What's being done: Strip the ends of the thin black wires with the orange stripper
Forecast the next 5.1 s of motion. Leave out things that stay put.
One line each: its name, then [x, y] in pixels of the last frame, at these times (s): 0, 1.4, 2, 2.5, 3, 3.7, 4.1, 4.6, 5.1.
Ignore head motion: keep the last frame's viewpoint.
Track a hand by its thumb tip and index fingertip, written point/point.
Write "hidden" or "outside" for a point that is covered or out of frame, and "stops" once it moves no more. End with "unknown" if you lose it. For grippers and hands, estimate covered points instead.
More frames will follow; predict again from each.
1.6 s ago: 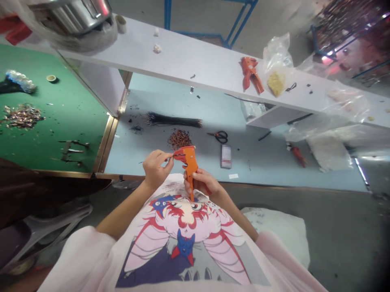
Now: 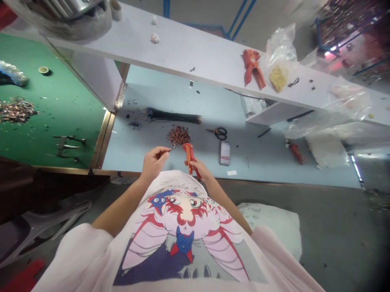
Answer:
orange wire stripper: [190, 157] [190, 160] [189, 160] [189, 160] [188, 156] [203, 158] [209, 158] [199, 143] [203, 152]
thin black wire: [165, 152] [173, 163] [174, 162] [174, 162] [173, 158] [175, 161] [173, 142] [177, 156] [179, 167]
left hand: [169, 153]/[170, 151] [177, 162]/[182, 162] [179, 162]/[183, 163] [178, 162]/[182, 162] [178, 158]/[179, 159] [178, 159]/[176, 160] [176, 142]/[176, 143] [181, 157]/[182, 159] [186, 167]/[189, 168]
right hand: [189, 162]/[186, 159] [192, 172]/[185, 171] [192, 171]/[184, 171] [192, 169]/[185, 172] [186, 158]/[186, 167] [198, 160]/[199, 161] [202, 163]/[204, 162] [186, 156]/[188, 152] [190, 163]/[192, 162]

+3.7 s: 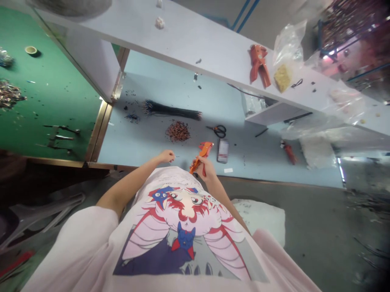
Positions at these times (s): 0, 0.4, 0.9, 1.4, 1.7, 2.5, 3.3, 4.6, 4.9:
orange wire stripper: [202, 154] [208, 155] [200, 139] [203, 148] [203, 152] [195, 152] [197, 158] stops
thin black wire: [173, 157] [172, 138] [177, 152] [178, 163] [180, 161] [181, 163] [173, 148] [173, 153] [173, 152]
left hand: [176, 155]/[175, 155] [175, 137]/[175, 138] [181, 153]/[182, 154] [185, 163]/[188, 164] [183, 162]/[185, 162] [183, 164]/[183, 165] [177, 149]/[178, 149] stops
right hand: [197, 157]/[198, 158] [201, 160]/[202, 159] [187, 152]/[189, 148] [190, 159]/[192, 158] [192, 160]/[193, 159] [187, 162]/[189, 159] [199, 168]/[191, 169] [194, 168]/[197, 174] [198, 169]/[194, 172]

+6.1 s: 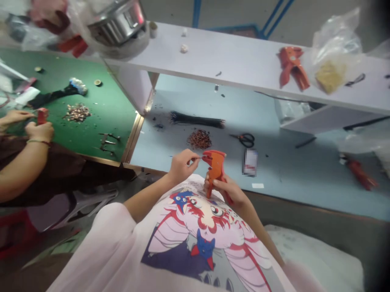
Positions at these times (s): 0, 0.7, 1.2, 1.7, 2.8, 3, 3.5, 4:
orange wire stripper: [216, 166] [218, 165] [220, 167] [219, 168] [217, 167] [217, 167] [219, 165] [225, 160]
thin black wire: [194, 160] [193, 160] [191, 156] [194, 158] [193, 158] [194, 158] [196, 156] [200, 167]
left hand: [198, 160]/[200, 160] [198, 160]/[199, 161] [196, 157]/[196, 158] [199, 159]/[200, 160] [198, 157]/[200, 158] [199, 157]/[201, 158] [201, 157]/[201, 157] [206, 169]/[208, 170]
right hand: [212, 182]/[208, 178] [212, 179]/[209, 172] [218, 180]/[210, 176] [218, 182]/[209, 180] [213, 179]/[212, 182] [212, 179]/[213, 183] [217, 178]/[211, 177] [211, 172]/[213, 170]

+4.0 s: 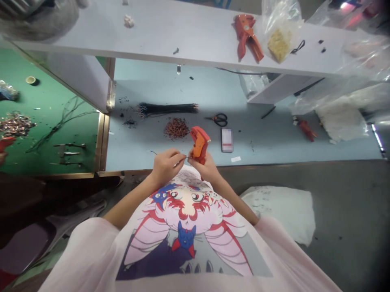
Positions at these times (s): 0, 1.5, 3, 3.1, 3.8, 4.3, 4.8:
orange wire stripper: [199, 145] [195, 152] hidden hidden [195, 154] [201, 150] [204, 153]
thin black wire: [177, 158] [167, 150] [173, 152] [173, 152] [172, 152] [168, 154] [177, 140]
left hand: [183, 158]/[185, 159] [172, 150]/[173, 150] [179, 152]/[180, 152] [178, 152]/[180, 152] [177, 151]/[179, 152] [170, 155]/[170, 155] [181, 141]/[181, 142]

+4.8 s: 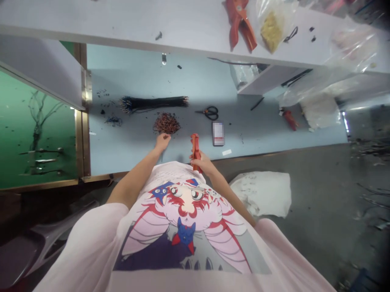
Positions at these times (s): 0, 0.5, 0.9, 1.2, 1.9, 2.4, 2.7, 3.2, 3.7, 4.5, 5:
orange wire stripper: [196, 151] [193, 139] [185, 147] [184, 151] [184, 134] [187, 145] [186, 151] [186, 158] [186, 159] [185, 159] [194, 144]
thin black wire: [168, 137] [162, 152] [165, 159] [167, 160] [151, 155] [152, 152] [154, 152] [155, 157] [155, 158] [155, 157] [156, 162]
left hand: [171, 138]/[172, 139] [165, 154]/[167, 154] [168, 160]/[170, 161] [170, 163]/[171, 162] [156, 156]/[158, 153] [157, 151]/[157, 150] [158, 152]/[160, 151] [161, 157]/[162, 158] [161, 157]/[163, 157] [161, 157]/[163, 157] [161, 160]/[163, 161]
right hand: [191, 161]/[191, 153] [179, 151]/[180, 147] [179, 160]/[179, 153] [182, 164]/[180, 156] [185, 147]/[186, 137] [181, 157]/[177, 152] [181, 165]/[175, 158] [184, 175]/[176, 172] [182, 175]/[179, 175] [178, 173]/[186, 182] [186, 163]/[183, 155]

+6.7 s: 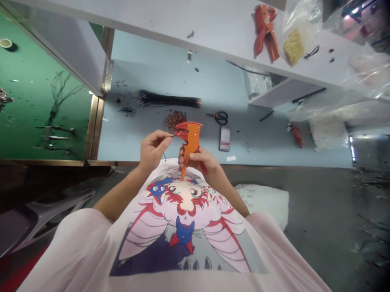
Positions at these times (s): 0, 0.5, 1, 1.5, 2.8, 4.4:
orange wire stripper: [191, 141] [187, 147] [188, 149] [191, 149] [191, 149] [187, 141]
thin black wire: [165, 139] [167, 151] [166, 152] [161, 145] [174, 151] [170, 147]
left hand: [171, 138]/[171, 138] [167, 138]/[165, 137] [168, 140]/[164, 141] [167, 145]/[168, 146] [182, 154]/[181, 153] [180, 143]/[179, 142]
right hand: [189, 157]/[182, 153] [190, 164]/[179, 161] [191, 165]/[180, 161] [188, 170]/[182, 162] [194, 170]/[183, 165] [182, 147]/[188, 155]

